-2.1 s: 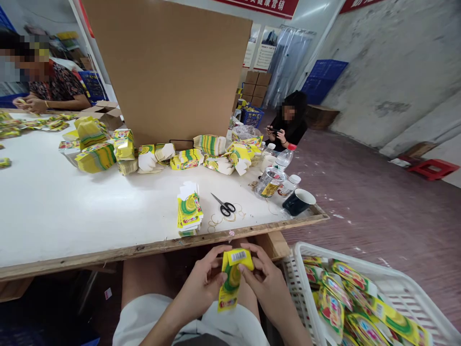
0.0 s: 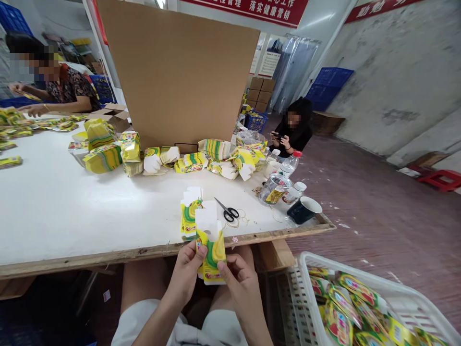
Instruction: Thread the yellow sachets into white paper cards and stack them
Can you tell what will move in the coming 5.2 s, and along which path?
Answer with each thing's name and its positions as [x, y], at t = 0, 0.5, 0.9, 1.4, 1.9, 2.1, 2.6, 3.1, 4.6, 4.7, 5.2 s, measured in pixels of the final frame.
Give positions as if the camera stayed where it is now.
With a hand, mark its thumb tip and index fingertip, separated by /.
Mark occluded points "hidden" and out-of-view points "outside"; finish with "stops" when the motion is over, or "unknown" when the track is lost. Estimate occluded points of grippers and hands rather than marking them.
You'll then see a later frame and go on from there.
yellow and green paper carton: [211, 246] [229, 272] [232, 280] [230, 282] hidden hidden hidden hidden hidden hidden hidden
yellow and green paper carton: [190, 212] [190, 212] [190, 212] [190, 212] [192, 212] [196, 214] [221, 262] [220, 260] [224, 284] [225, 283] [230, 287]
left hand: [209, 245]/[214, 241] [224, 270]/[223, 246] [228, 275]/[228, 245] [230, 276]/[228, 248] [198, 233]/[201, 219] [196, 240]/[208, 233] [216, 260]/[224, 240] [221, 258]/[223, 248] [226, 279]/[228, 250] [226, 279]/[230, 249] [231, 283]/[233, 254]
right hand: [219, 261]/[218, 260] [237, 261]/[235, 248] [251, 255]/[244, 243] [234, 262]/[233, 247] unknown

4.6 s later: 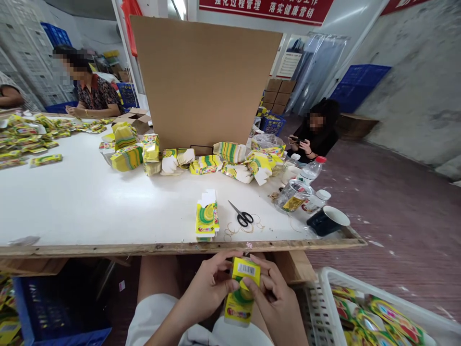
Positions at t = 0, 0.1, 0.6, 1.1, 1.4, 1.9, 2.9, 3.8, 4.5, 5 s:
yellow and green paper carton: [207, 214] [207, 214] [207, 214] [207, 213] [211, 215] [245, 240] [241, 265] [244, 285] [248, 293] hidden
left hand: [242, 285]/[244, 255] [242, 284]/[246, 254] [247, 289]/[249, 260] [208, 233]/[215, 226] [209, 238]/[217, 236] [227, 273]/[237, 262] [237, 266]/[228, 239] [240, 281]/[242, 258] [247, 288]/[246, 261] [202, 237]/[210, 227]
right hand: [245, 278]/[248, 260] [245, 279]/[251, 259] [254, 274]/[248, 258] [317, 290]/[315, 284] [246, 261]/[237, 262] [241, 251]/[235, 245] [244, 273]/[246, 263] [268, 273]/[257, 260] [253, 271]/[248, 258] [330, 291]/[330, 285]

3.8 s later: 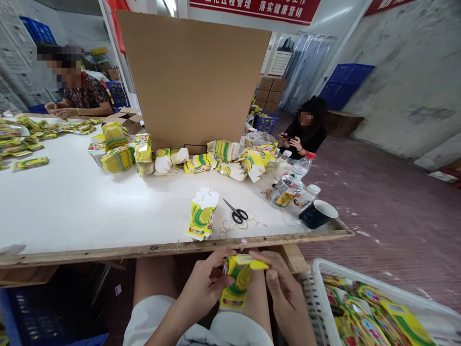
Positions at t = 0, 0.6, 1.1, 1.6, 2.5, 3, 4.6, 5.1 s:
yellow and green paper carton: [202, 215] [202, 215] [204, 212] [247, 256] [224, 264] [235, 281] hidden hidden
left hand: [234, 277]/[236, 254] [242, 283]/[240, 257] [197, 236]/[205, 225] [231, 279]/[229, 246] [224, 264]/[234, 259] [234, 284]/[231, 254] [208, 239]/[209, 218] [198, 227]/[203, 220]
right hand: [261, 267]/[250, 255] [247, 267]/[242, 254] [319, 280]/[320, 275] [248, 265]/[244, 256] [233, 278]/[230, 273] [249, 277]/[247, 254] unknown

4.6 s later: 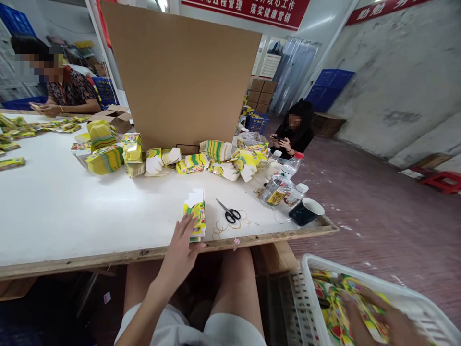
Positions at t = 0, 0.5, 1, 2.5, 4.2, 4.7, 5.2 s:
yellow and green paper carton: [194, 213] [196, 213] [203, 208] [224, 266] [274, 282] hidden hidden
yellow and green paper carton: hidden hidden hidden [195, 214] [195, 214] [196, 216] [204, 224]
left hand: [201, 241]/[201, 219] [191, 229]/[195, 222] [191, 233]/[198, 221] [223, 265]/[227, 258] [227, 268]/[230, 245] [197, 241]/[202, 234] [198, 242]/[199, 224]

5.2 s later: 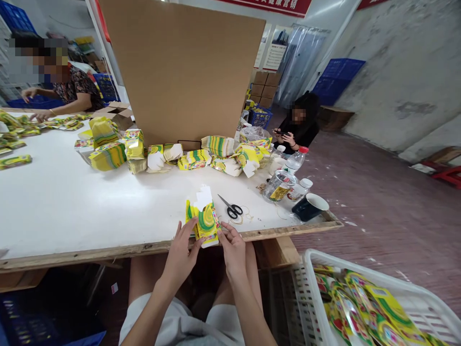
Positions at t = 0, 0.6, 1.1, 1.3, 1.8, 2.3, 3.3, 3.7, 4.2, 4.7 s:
yellow and green paper carton: [207, 219] [213, 243] [217, 245] [222, 247] [238, 279] [240, 280] [237, 277] [268, 275] hidden hidden
left hand: [201, 237]/[201, 220] [206, 238]/[213, 229] [217, 244]/[221, 243] [220, 249]/[210, 231] [237, 279]/[231, 256] [240, 278]/[241, 256] [237, 275]/[238, 248] [235, 267]/[235, 242] [196, 230]/[202, 224] [199, 239]/[204, 228]
right hand: [218, 229]/[219, 224] [228, 250]/[226, 246] [225, 260]/[224, 263] [230, 264]/[230, 262] [250, 271]/[245, 251] [263, 265]/[256, 250] [242, 268]/[243, 248] [280, 269]/[278, 256] [246, 250]/[244, 246] [217, 224]/[214, 228]

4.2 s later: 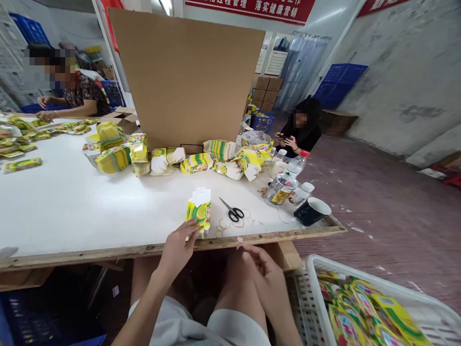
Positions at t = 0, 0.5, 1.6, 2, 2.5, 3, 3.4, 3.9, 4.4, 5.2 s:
yellow and green paper carton: [200, 211] [212, 215] [227, 265] [230, 280] [231, 274] [245, 276] hidden hidden hidden hidden
yellow and green paper carton: hidden hidden [197, 213] [197, 213] [197, 213] [197, 213] [197, 212] [210, 221] [218, 256] [227, 282]
left hand: [196, 231]/[202, 226] [199, 240]/[204, 229] [224, 266]/[223, 245] [230, 280]/[228, 245] [225, 272]/[234, 246] [230, 270]/[235, 243] [196, 233]/[201, 223] [201, 242]/[212, 242] [215, 255]/[224, 247] [226, 280]/[224, 247]
right hand: [245, 252]/[243, 248] [217, 226]/[214, 230] [240, 262]/[238, 245] [247, 259]/[245, 251] [236, 264]/[233, 248] [262, 266]/[258, 254] [300, 270]/[300, 264] [220, 228]/[219, 228] [226, 260]/[226, 252] [237, 260]/[233, 269]

